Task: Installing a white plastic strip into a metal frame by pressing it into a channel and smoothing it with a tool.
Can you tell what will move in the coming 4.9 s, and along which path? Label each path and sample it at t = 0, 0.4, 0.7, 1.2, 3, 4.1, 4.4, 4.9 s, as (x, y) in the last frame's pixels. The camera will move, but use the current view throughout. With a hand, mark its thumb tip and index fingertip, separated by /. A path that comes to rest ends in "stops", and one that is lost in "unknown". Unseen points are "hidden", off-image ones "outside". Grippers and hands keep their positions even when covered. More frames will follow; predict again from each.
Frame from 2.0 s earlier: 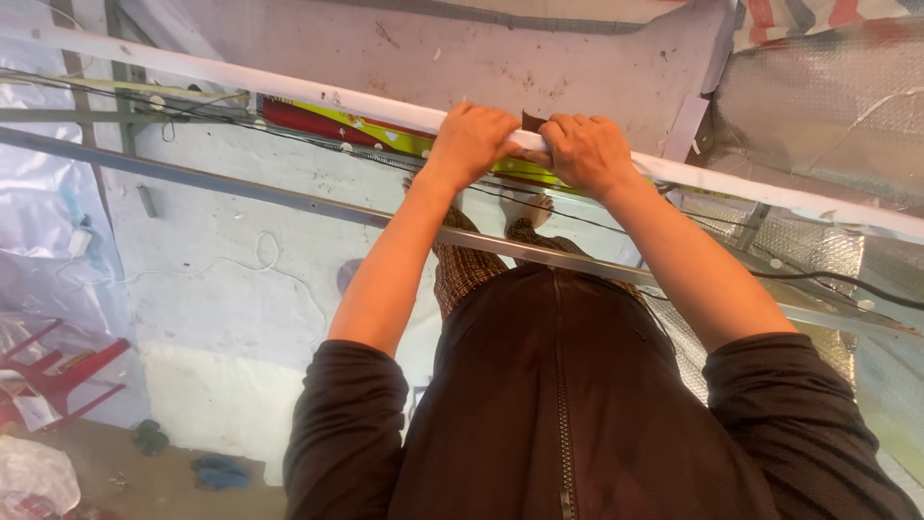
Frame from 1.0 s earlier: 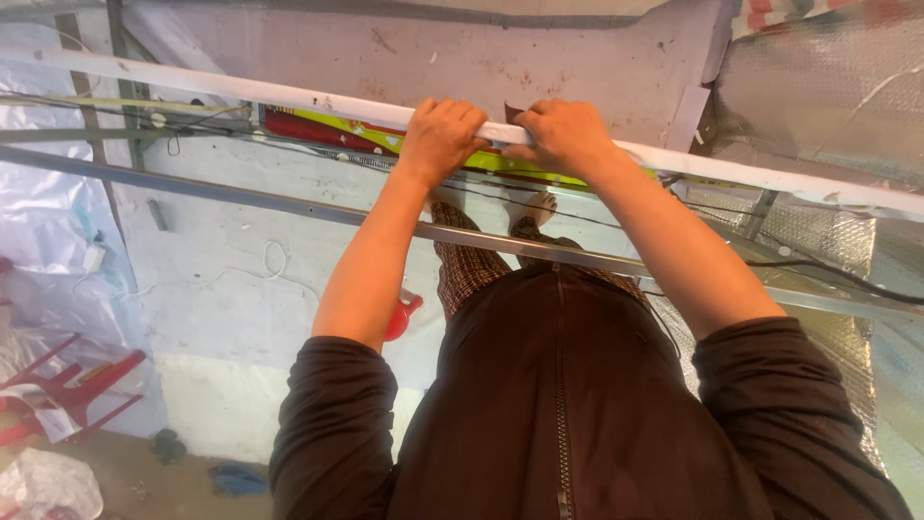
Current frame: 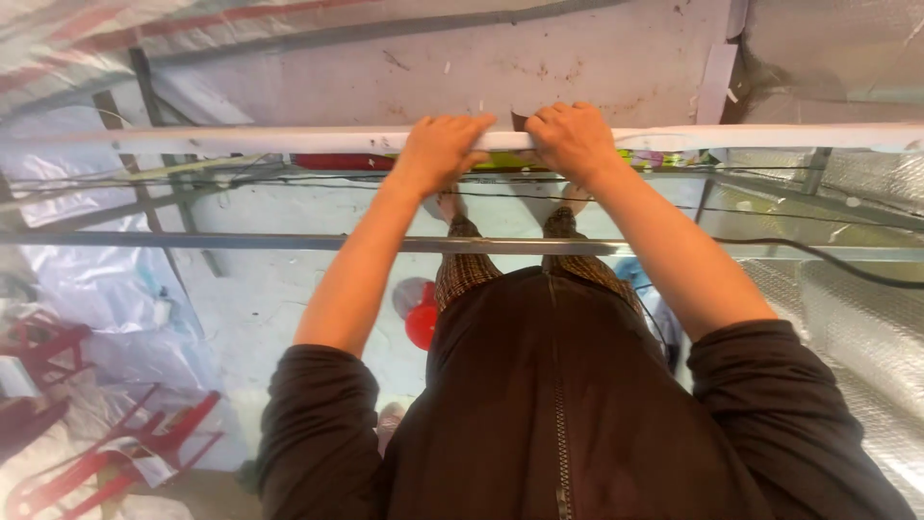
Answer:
brown flat smoothing tool: (520, 121) (495, 122) (494, 114) (651, 98) hidden (716, 129) (453, 218) (417, 212)
long white plastic strip: (498, 140) (479, 142) (486, 138) (528, 130) (550, 122) (489, 129) (489, 129) (472, 127)
left hand: (489, 155)/(487, 117) (463, 156)/(452, 136) (480, 149)/(470, 137) (523, 148)/(523, 125) (634, 140)/(628, 125) (412, 202)/(400, 164) (451, 236)/(452, 220) (418, 222)/(393, 232)
right hand: (514, 151)/(541, 132) (496, 152)/(512, 135) (491, 160)/(509, 129) (679, 81)/(669, 72) (649, 152)/(685, 117) (689, 146)/(691, 131) (460, 232)/(465, 198) (631, 167)/(641, 114)

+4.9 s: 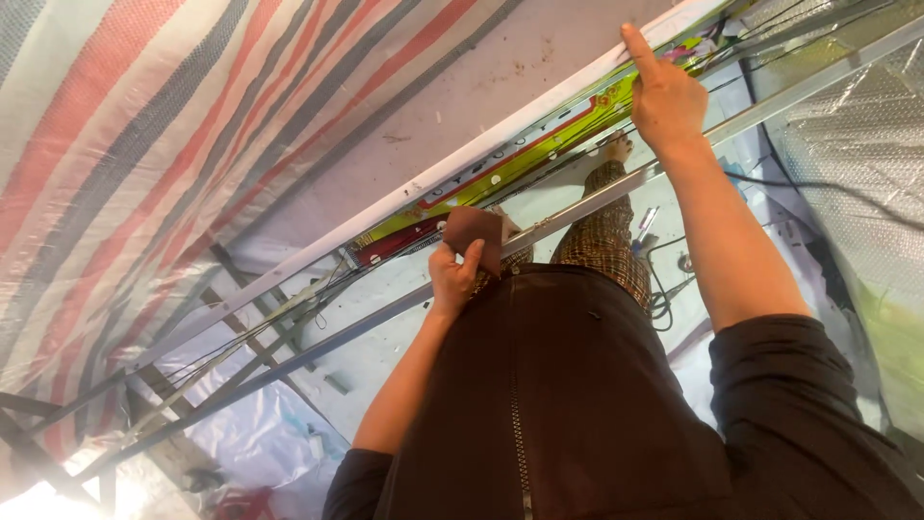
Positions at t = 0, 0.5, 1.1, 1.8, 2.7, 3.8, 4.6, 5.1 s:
brown flat smoothing tool: (474, 234) (480, 236) (480, 238) (561, 204) (723, 168) (731, 173) (710, 175) (656, 193)
long white plastic strip: (484, 143) (481, 145) (482, 144) (524, 123) (602, 63) (594, 67) (554, 95) (566, 92)
left hand: (479, 242)/(463, 263) (485, 246)/(469, 260) (484, 246)/(463, 263) (566, 226)/(541, 221) (603, 79)/(588, 63) (587, 90)/(582, 66) (537, 123)/(529, 101) (571, 105)/(555, 76)
right hand: (648, 78)/(629, 26) (635, 33)/(605, 68) (629, 41)/(605, 71) (567, 194)/(560, 178) (726, 130)/(721, 129) (741, 137)/(728, 140) (712, 138)/(706, 140) (643, 189)/(637, 172)

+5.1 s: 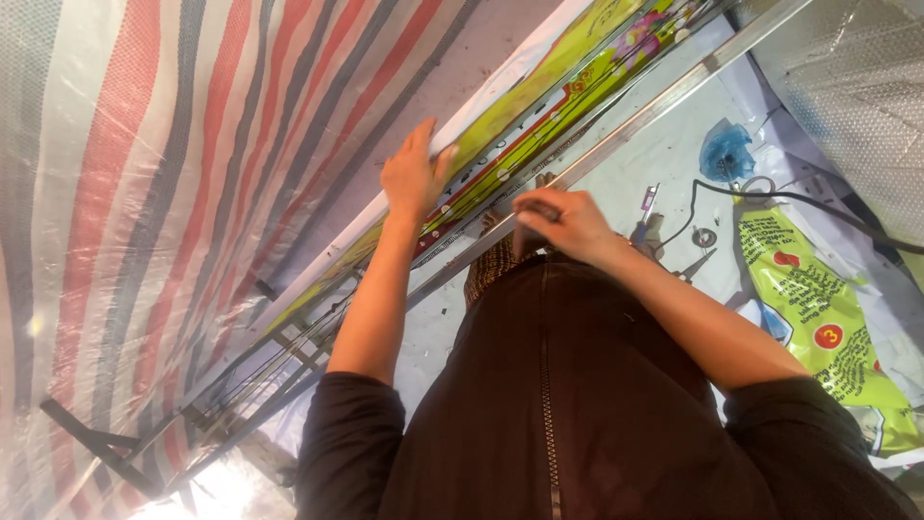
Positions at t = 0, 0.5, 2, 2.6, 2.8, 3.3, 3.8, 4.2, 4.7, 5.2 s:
long white plastic strip: (448, 134) (461, 119) (439, 150) (438, 154) (437, 154) (437, 154) (438, 153) (440, 151) (436, 154) (431, 155)
left hand: (453, 147)/(435, 122) (466, 130)/(449, 120) (429, 153)/(433, 150) (421, 163)/(422, 152) (423, 164)/(423, 155) (426, 164)/(426, 155) (429, 166)/(430, 154) (429, 164)/(432, 153) (423, 166)/(426, 153) (421, 169)/(430, 151)
right hand: (517, 222)/(509, 207) (508, 202)/(503, 193) (515, 206)/(510, 197) (518, 206)/(515, 196) (518, 208)/(516, 197) (517, 209)/(514, 197) (516, 209)/(513, 195) stops

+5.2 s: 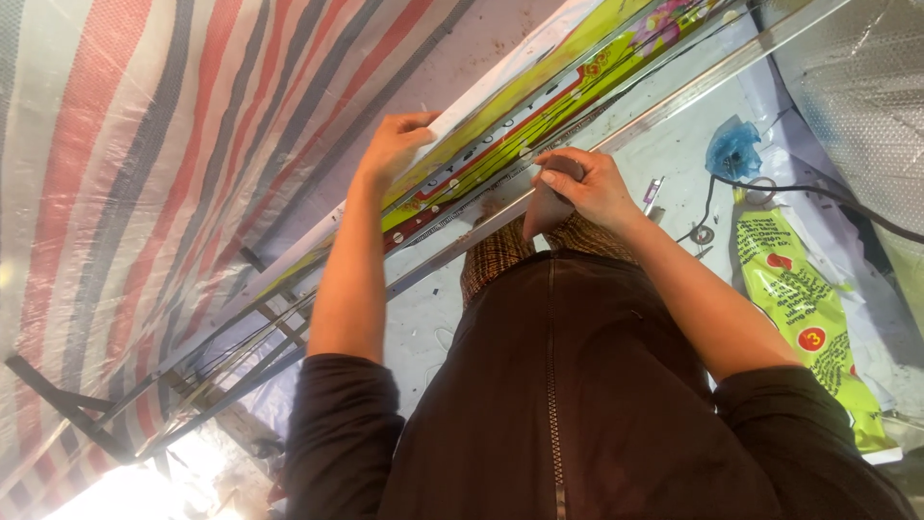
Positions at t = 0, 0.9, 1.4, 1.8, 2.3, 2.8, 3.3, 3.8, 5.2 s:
brown flat smoothing tool: (552, 196) (447, 153) (467, 124) (480, 105) (480, 130) (502, 110) (501, 116) hidden (381, 198)
long white plastic strip: (448, 121) (374, 184) (397, 163) (402, 159) (405, 160) (410, 157) (414, 154) (402, 158) (322, 233)
left hand: (436, 135)/(446, 117) (370, 203)/(361, 194) (399, 175)/(394, 151) (403, 171)/(395, 163) (411, 170)/(396, 166) (410, 171)/(395, 165) (417, 162)/(403, 163) (421, 161)/(401, 158) (311, 250)/(307, 233)
right hand: (534, 177)/(533, 162) (461, 155)/(430, 126) (405, 144)/(403, 127) (407, 157)/(418, 145) (406, 155)/(421, 148) (421, 142)/(439, 133) (423, 144)/(437, 134) (422, 168)/(399, 151) (317, 214)/(315, 204)

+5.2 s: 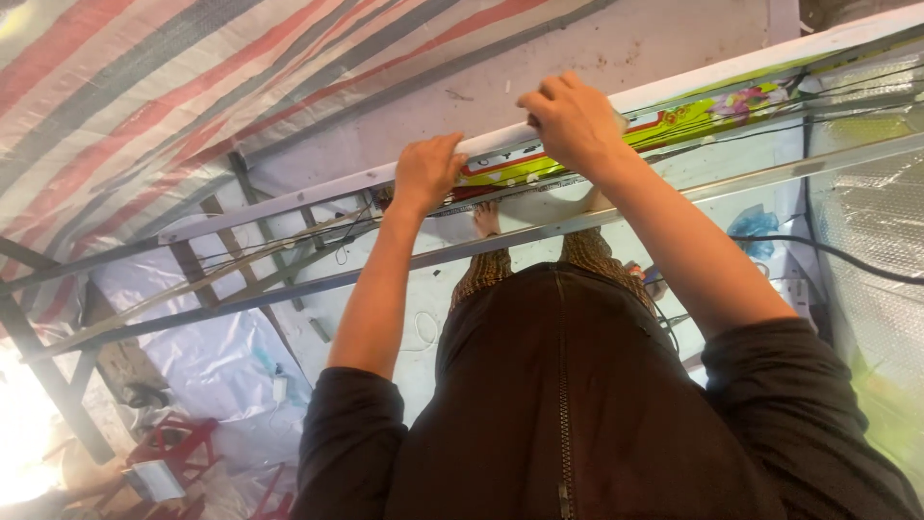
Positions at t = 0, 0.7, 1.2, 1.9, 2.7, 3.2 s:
brown flat smoothing tool: (618, 121) (572, 135) (569, 135) (563, 139) (552, 144) (546, 147)
long white plastic strip: (498, 140) (472, 148) (468, 150) (466, 152) (458, 152) (445, 158)
left hand: (465, 155)/(461, 137) (464, 181)/(461, 137) (423, 164)/(432, 156) (424, 171)/(444, 146) (425, 183)/(445, 152) (393, 178)/(393, 167)
right hand: (527, 112)/(522, 102) (485, 146)/(496, 137) (505, 136)/(505, 139) (493, 139)/(493, 129) (481, 158)/(469, 135) (481, 145)/(481, 145)

